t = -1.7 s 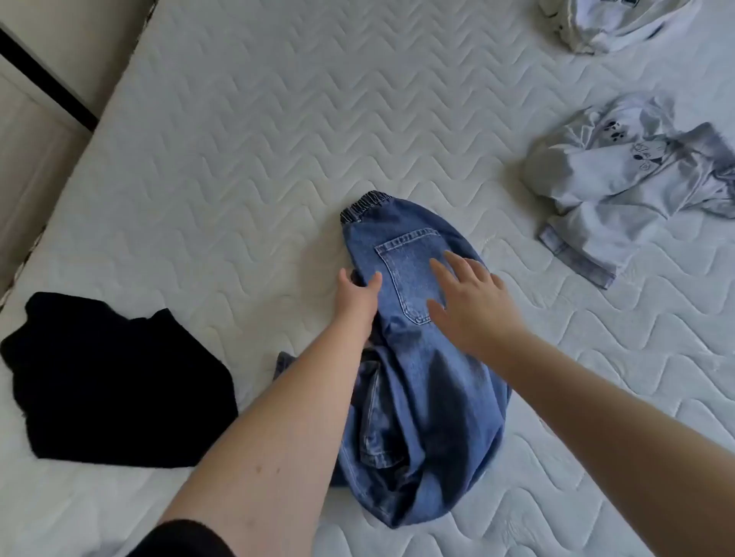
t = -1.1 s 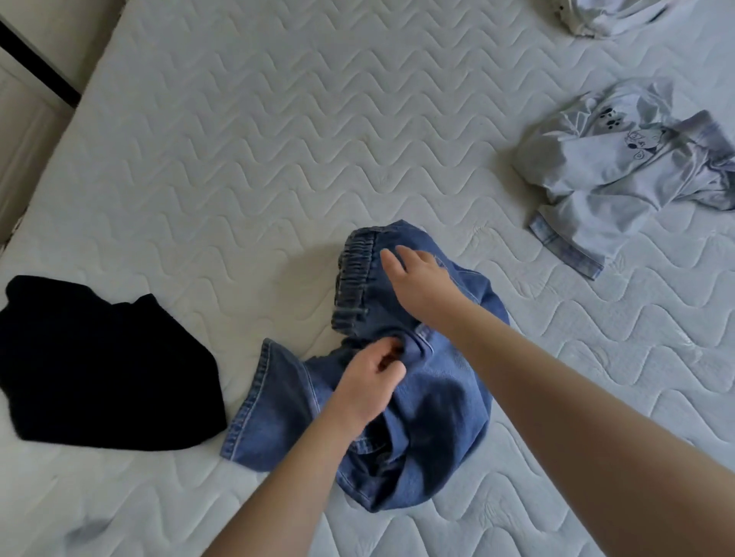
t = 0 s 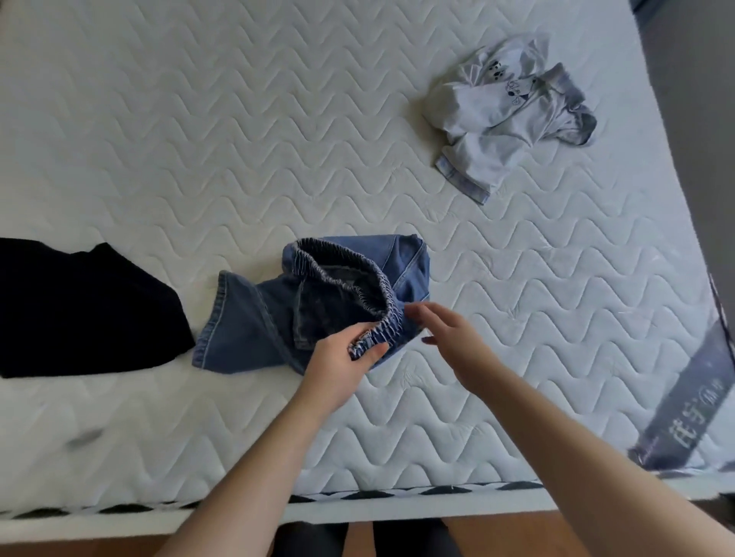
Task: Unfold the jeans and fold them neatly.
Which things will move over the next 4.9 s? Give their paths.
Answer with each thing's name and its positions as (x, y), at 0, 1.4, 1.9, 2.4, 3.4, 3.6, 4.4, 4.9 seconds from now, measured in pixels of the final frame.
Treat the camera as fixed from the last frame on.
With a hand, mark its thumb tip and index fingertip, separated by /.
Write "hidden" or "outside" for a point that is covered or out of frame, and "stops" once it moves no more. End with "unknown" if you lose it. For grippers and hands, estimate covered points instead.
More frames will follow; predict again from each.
blue denim jeans: (333, 301) (558, 489) (585, 535) (618, 533) (577, 457) (623, 482) hidden hidden
left hand: (384, 343)/(382, 328) (543, 356)/(595, 345) (486, 359)/(475, 340) (528, 308)/(484, 297) (403, 267)/(377, 235) (384, 211)/(346, 177) unknown
right hand: (419, 308)/(402, 307) outside outside outside outside outside unknown

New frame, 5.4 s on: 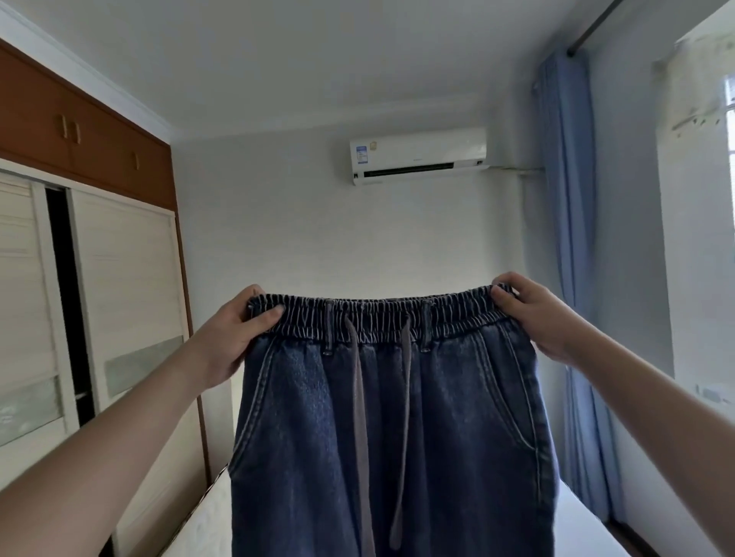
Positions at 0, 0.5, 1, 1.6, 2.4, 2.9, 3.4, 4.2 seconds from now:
blue denim jeans: (396, 471) (411, 477) (414, 495) (396, 545) outside outside outside outside
left hand: (282, 307)/(269, 310) (307, 310)/(306, 317) (373, 328)/(353, 351) (373, 354)/(356, 382) (374, 435)/(359, 420) (348, 455)/(335, 438) (335, 463)/(335, 406) (393, 535)/(381, 500)
right hand: (488, 288)/(489, 297) (472, 306)/(454, 324) (410, 308)/(411, 321) (395, 371)/(391, 363) (428, 460)/(418, 410) (430, 456)/(450, 426) (401, 437)/(436, 413) (411, 520)/(428, 463)

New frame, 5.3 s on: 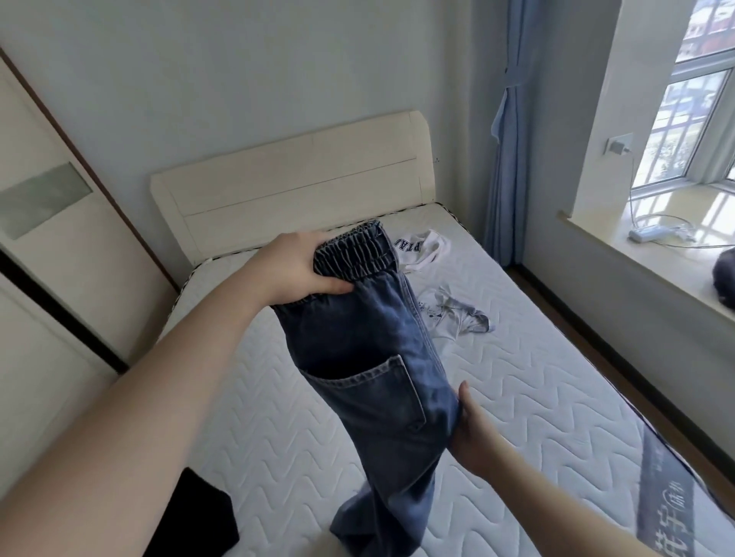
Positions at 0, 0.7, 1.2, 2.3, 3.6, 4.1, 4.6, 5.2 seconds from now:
blue denim jeans: (388, 419) (453, 384) (524, 498) (413, 548) (298, 546) (338, 547) outside outside
left hand: (354, 287)/(348, 260) (247, 281)/(234, 264) (225, 483)/(221, 420) outside outside outside outside/(351, 529) outside
right hand: (458, 381)/(426, 384) (508, 296)/(503, 260) (562, 338)/(580, 337) (392, 462)/(396, 464) outside/(255, 529) outside/(292, 533) outside/(410, 522) outside/(608, 553)

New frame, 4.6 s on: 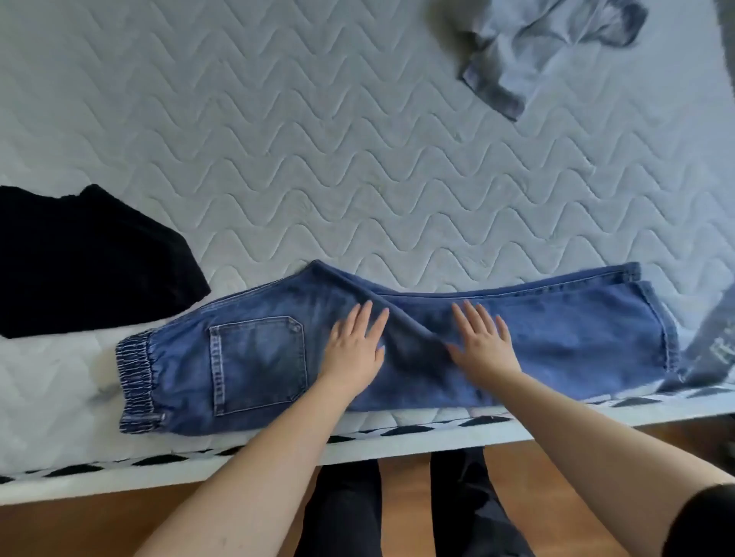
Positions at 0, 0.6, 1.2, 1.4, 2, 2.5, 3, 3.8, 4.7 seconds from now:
blue denim jeans: (408, 350) (423, 346) (453, 348) (506, 362) (392, 363) (369, 355) (387, 322) (543, 327) (532, 341)
left hand: (382, 343)/(382, 305) (510, 377)/(516, 343) (539, 358)/(515, 345) (552, 299)/(544, 309) (315, 310)/(319, 311) (300, 340)/(302, 315) (485, 302)/(494, 282) (612, 290)/(602, 282) (592, 279)/(588, 269)
right hand: (449, 342)/(457, 303) (626, 368)/(674, 359) (650, 362)/(650, 356) (632, 363)/(631, 336) (407, 352)/(402, 349) (420, 355)/(419, 328) (569, 336)/(570, 314) (631, 342)/(634, 342) (645, 347)/(658, 355)

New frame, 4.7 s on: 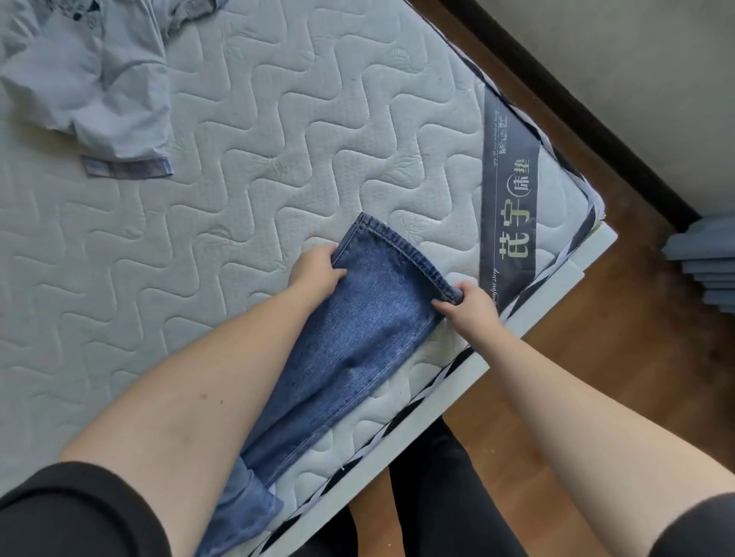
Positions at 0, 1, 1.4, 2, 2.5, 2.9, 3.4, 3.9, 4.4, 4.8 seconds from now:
blue denim jeans: (316, 385) (313, 355) (293, 388) (269, 418) (260, 422) (255, 426) (240, 443) (228, 447) (224, 452) (151, 516)
left hand: (345, 271)/(340, 260) (368, 203)/(369, 204) (342, 268)/(327, 250) (270, 345)/(255, 339) (218, 373)/(212, 381) (213, 395)/(196, 399) (175, 455)/(163, 436) (105, 498)/(109, 485) (62, 524)/(79, 515) outside
right hand: (431, 303)/(447, 300) (452, 274)/(459, 272) (444, 271)/(464, 267) (374, 356)/(380, 361) (332, 427)/(341, 445) (293, 452)/(305, 465) (278, 472)/(300, 461) outside/(166, 545) outside/(127, 543) outside

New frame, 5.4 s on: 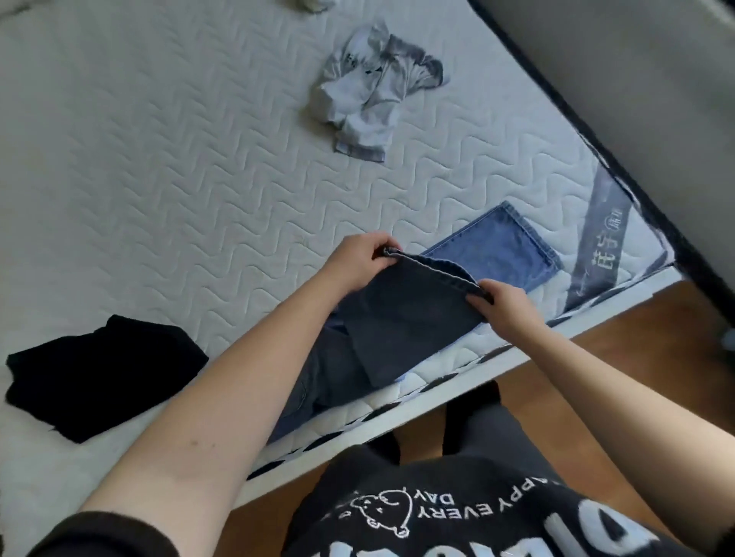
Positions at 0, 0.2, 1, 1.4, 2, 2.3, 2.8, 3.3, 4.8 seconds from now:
blue denim jeans: (379, 333) (425, 305) (459, 289) (458, 281) (459, 289) (432, 303) (389, 327) (370, 339) (368, 331)
left hand: (394, 260)/(399, 254) (469, 214)/(467, 210) (506, 213)/(501, 209) (510, 212)/(509, 208) (499, 222)/(498, 211) (430, 255)/(429, 246) (329, 310)/(321, 294) (313, 311)/(299, 304) (301, 294)/(297, 299)
right hand: (468, 298)/(478, 307) (527, 273)/(539, 282) (553, 262)/(561, 268) (556, 262)/(564, 266) (566, 252)/(577, 256) (498, 270)/(498, 266) (392, 313)/(389, 296) (346, 313)/(339, 302) (334, 302)/(339, 302)

